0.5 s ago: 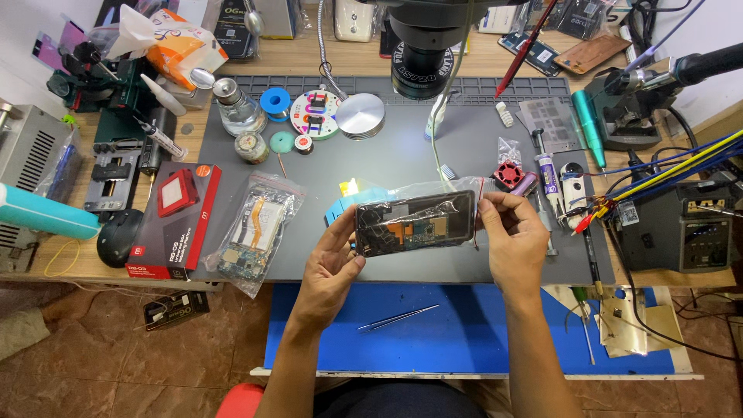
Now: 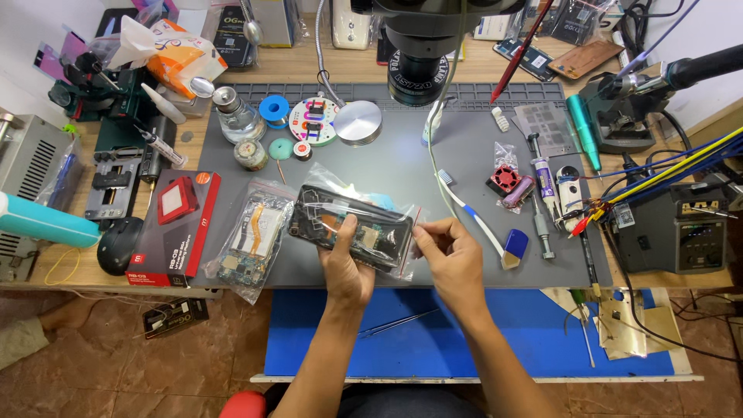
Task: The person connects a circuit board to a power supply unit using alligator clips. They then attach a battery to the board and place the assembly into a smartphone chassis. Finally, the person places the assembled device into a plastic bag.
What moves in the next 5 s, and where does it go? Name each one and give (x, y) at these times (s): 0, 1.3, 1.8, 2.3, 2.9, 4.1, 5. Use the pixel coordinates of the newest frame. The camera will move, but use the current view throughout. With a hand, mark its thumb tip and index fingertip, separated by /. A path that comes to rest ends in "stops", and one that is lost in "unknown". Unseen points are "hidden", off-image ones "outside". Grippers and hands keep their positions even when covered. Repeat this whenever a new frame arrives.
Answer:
clear zip bag with phone frame: (354, 229) (366, 232) (329, 227) (324, 226) (338, 229) (345, 227) (307, 217)
small teal circuit board: (374, 242) (374, 235) (405, 248) (448, 217) (429, 232) (431, 226) (431, 226)
black smartphone chassis: (352, 230) (360, 232) (328, 225) (324, 223) (332, 224) (335, 224) (387, 240)
left hand: (355, 214)/(333, 200) (321, 219)/(359, 197) (276, 209)/(302, 187) (274, 206)/(306, 185) (279, 211)/(325, 187) (279, 208)/(322, 183) (252, 212)/(302, 173)
right hand: (416, 230)/(420, 229) (383, 262)/(395, 234) (415, 272)/(425, 242) (475, 229)/(442, 231) (430, 247)/(443, 225) (392, 255)/(401, 274) (437, 258)/(432, 249)

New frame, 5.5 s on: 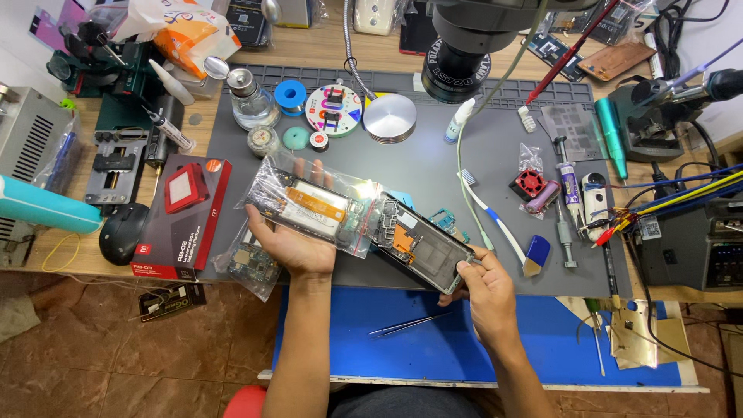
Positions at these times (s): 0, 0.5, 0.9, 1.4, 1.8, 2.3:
clear zip bag with phone frame: (311, 206) (297, 185) (316, 184) (319, 181) stops
black smartphone chassis: (423, 245) (412, 229) (411, 228) (409, 216) (425, 221) (425, 221)
pale green cable: (460, 144) (460, 144) (460, 144) (460, 144) (461, 140) (466, 127)
left hand: (250, 204)/(280, 164) (286, 165)/(282, 166) (316, 161)/(275, 153) (319, 165)/(289, 157) (371, 189)/(374, 176) (459, 254)/(443, 213)
right hand: (462, 263)/(455, 252) (437, 264)/(445, 240) (424, 255)/(428, 237) (397, 234)/(401, 235) (474, 229)/(473, 227) (522, 245)/(518, 241)

